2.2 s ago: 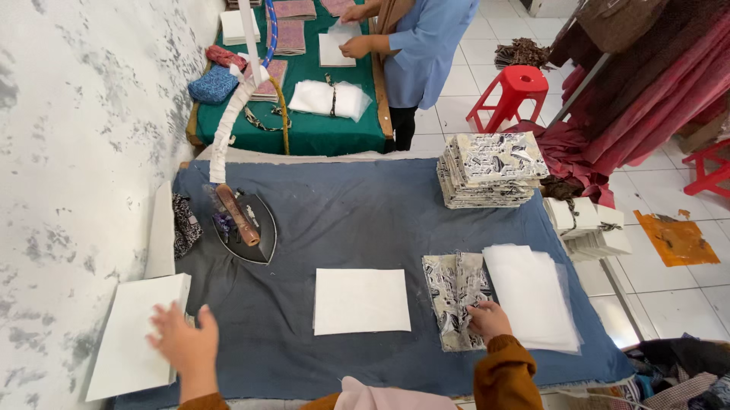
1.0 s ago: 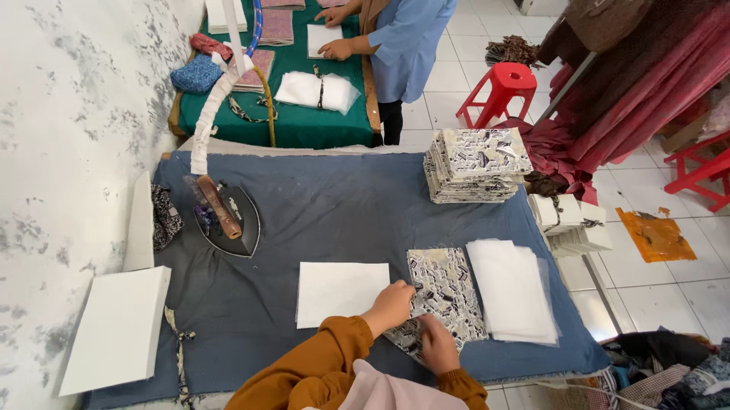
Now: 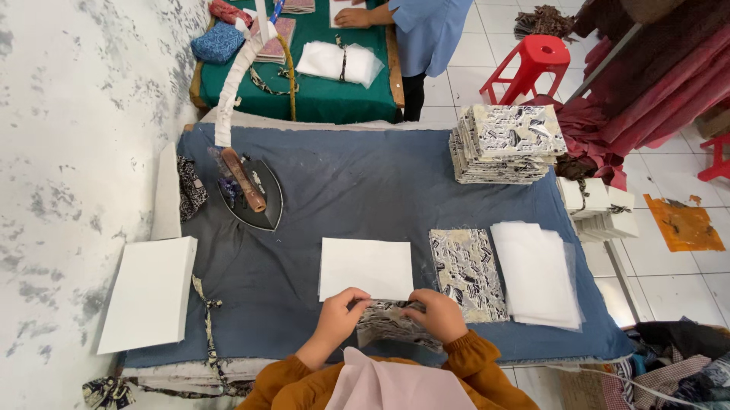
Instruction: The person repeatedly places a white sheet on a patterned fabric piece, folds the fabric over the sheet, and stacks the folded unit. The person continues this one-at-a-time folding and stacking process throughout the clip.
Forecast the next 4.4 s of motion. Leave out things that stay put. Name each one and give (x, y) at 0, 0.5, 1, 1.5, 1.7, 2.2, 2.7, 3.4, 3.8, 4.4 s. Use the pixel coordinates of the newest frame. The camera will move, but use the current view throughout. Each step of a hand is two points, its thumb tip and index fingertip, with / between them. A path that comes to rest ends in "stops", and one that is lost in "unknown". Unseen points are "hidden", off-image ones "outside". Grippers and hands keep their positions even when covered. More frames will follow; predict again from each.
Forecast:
patterned fabric piece: (392, 321) (372, 274) (365, 268) stops
stiff white sheet: (146, 294) (146, 294) (146, 294) (146, 294) (146, 294) (146, 294) (146, 294) (153, 307) (122, 292) (364, 259)
left hand: (367, 301)/(368, 297) (330, 253)/(326, 253) (325, 242)/(320, 244) (325, 245)/(317, 239) (344, 262)/(334, 241) (341, 274)/(333, 252) (323, 291)/(319, 291) (183, 327)/(163, 321) (142, 328)/(133, 307) (330, 270)/(316, 254)
right hand: (401, 313)/(410, 302) (409, 260)/(416, 255) (403, 251)/(412, 252) (404, 250)/(414, 246) (377, 277)/(379, 252) (371, 290)/(374, 260) (378, 300)/(368, 291) (379, 307)/(373, 303) (375, 307)/(371, 296) (406, 269)/(409, 263)

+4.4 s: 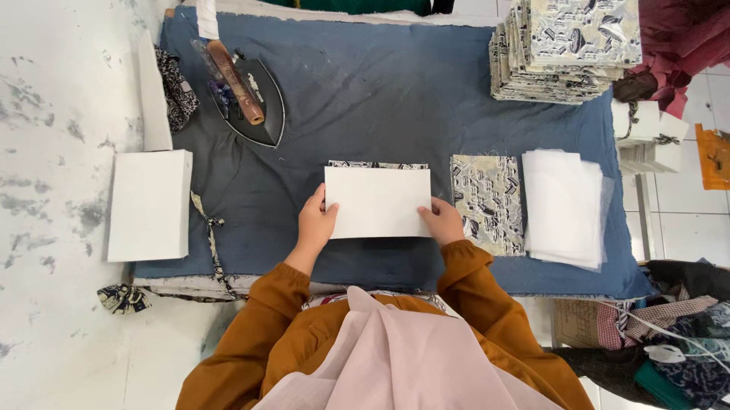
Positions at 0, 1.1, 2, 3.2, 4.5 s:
stiff white sheet: (378, 202) (395, 195) (395, 195) (395, 195) hidden
thin translucent sheet: (565, 208) (565, 208) (555, 216) (464, 227) (379, 199)
left hand: (337, 203)/(322, 182) (323, 206)/(311, 192) (466, 217)/(477, 208) (426, 224)/(436, 214) (336, 188)/(327, 190)
right hand: (421, 209)/(424, 201) (518, 211)/(540, 203) (550, 217)/(548, 216) (463, 242)/(473, 242) (419, 194)/(434, 181)

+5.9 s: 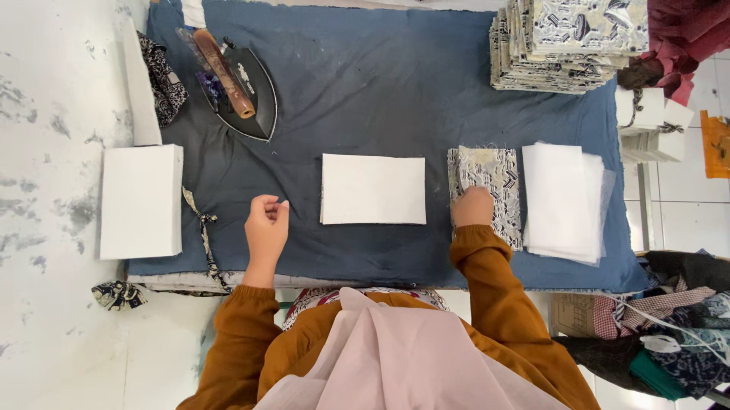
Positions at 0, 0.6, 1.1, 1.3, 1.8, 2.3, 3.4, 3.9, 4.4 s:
patterned fabric piece: (486, 196) (481, 199) (469, 226) (450, 238) (408, 234) (371, 194) (370, 193) (365, 197) (365, 197)
stiff white sheet: (139, 202) (139, 202) (139, 202) (139, 202) (139, 202) (139, 202) (139, 202) (139, 202) (133, 215)
left hand: (285, 203)/(275, 199) (343, 201)/(338, 194) (458, 202)/(441, 205) (446, 223)/(440, 205) (368, 218)/(366, 214) (327, 165)/(322, 163) (321, 182)/(300, 170) (174, 246)/(147, 238) (164, 252)/(157, 242)
right hand: (461, 195)/(468, 195) (469, 193)/(489, 195) (442, 244)/(445, 241) (417, 269)/(427, 249) (451, 238)/(456, 225) (413, 177)/(424, 173) (412, 187)/(433, 173) (363, 234)/(357, 222) (364, 233)/(359, 222)

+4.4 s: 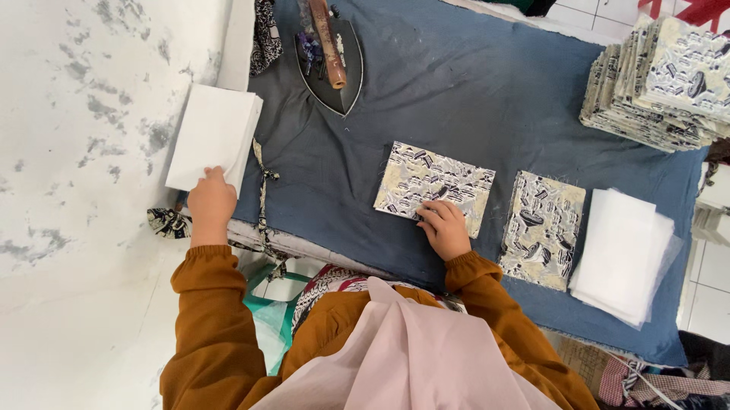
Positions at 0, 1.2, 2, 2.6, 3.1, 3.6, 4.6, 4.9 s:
stiff white sheet: (212, 138) (441, 185) (440, 185) (440, 185) (440, 185) (440, 185) (440, 185) hidden
thin translucent sheet: (622, 256) (622, 256) (624, 252) (613, 256) (616, 259) outside (444, 208) (433, 184)
left hand: (221, 183)/(216, 172) (395, 171)/(389, 155) (371, 174)/(369, 158) (491, 188)/(498, 176) (606, 264)/(631, 258) (585, 262)/(604, 239) (408, 171)/(411, 169) (399, 151)/(390, 143)
right hand: (420, 223)/(420, 211) (472, 207)/(485, 205) (587, 245)/(604, 245) (600, 249)/(602, 266) (594, 258)/(602, 272) outside (480, 208)/(484, 201) (470, 184)/(490, 175)

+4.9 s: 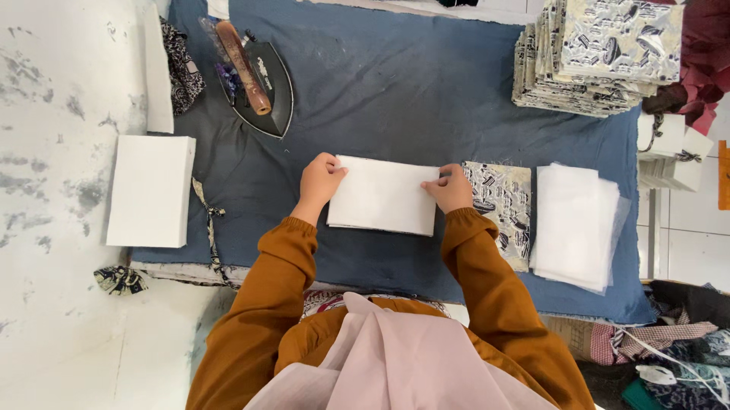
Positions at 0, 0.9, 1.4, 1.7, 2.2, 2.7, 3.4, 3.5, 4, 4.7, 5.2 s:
patterned fabric piece: (500, 211) (500, 211) (494, 212) (499, 209) (492, 210) (493, 211) (479, 259) (476, 264) (387, 198) stops
left hand: (346, 169)/(336, 162) (373, 207)/(365, 177) (373, 207)/(366, 176) (372, 206)/(365, 175) (382, 203)/(375, 171) (450, 220)/(447, 206) (470, 235)/(484, 222) (463, 254)/(473, 251) (345, 176)/(341, 175) (343, 180)/(331, 167) (341, 186)/(325, 167)
right hand: (423, 186)/(442, 172) (460, 214)/(478, 206) (486, 204)/(492, 212) (464, 203)/(487, 197) (480, 206)/(488, 213) (484, 204)/(502, 219) (473, 248)/(500, 235) (476, 254)/(495, 228) (431, 188)/(443, 178) (428, 198)/(447, 187) (427, 209)/(448, 197)

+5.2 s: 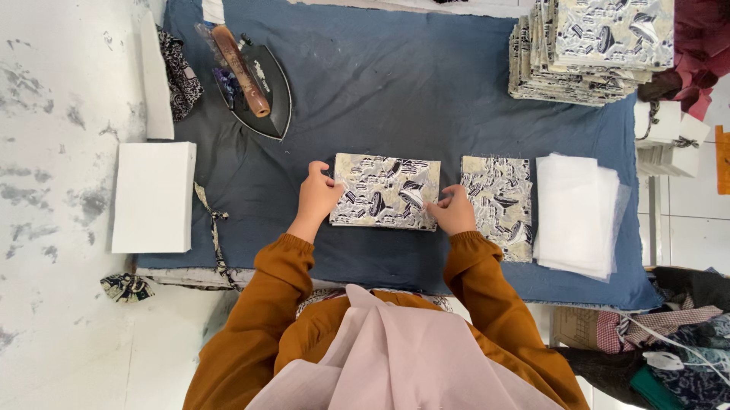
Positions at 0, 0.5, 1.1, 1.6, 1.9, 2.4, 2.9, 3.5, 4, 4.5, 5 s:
stiff white sheet: (153, 197) (153, 197) (153, 197) (144, 201) (113, 209) (378, 199) (379, 192) (385, 195) stops
thin translucent sheet: (577, 215) (577, 215) (577, 215) (577, 215) (577, 215) (577, 215) (577, 215) (577, 215) (571, 211) (569, 219) (718, 300)
left hand: (339, 185)/(324, 167) (338, 189)/(323, 169) (188, 207)/(159, 198) (181, 217)/(166, 211) (152, 229)/(137, 212) (349, 233)/(353, 209) (336, 184)/(324, 161) (337, 189)/(319, 161) (352, 177)/(344, 154) (546, 228)/(559, 209) (540, 226)/(560, 188)
right hand: (426, 205)/(447, 192) (426, 215)/(446, 202) (463, 215)/(481, 197) (463, 191)/(495, 163) (474, 187)/(528, 166) (428, 197)/(419, 188) (419, 197)/(437, 189) (469, 190)/(488, 182) (547, 209)/(547, 214) (558, 216)/(553, 222) outside

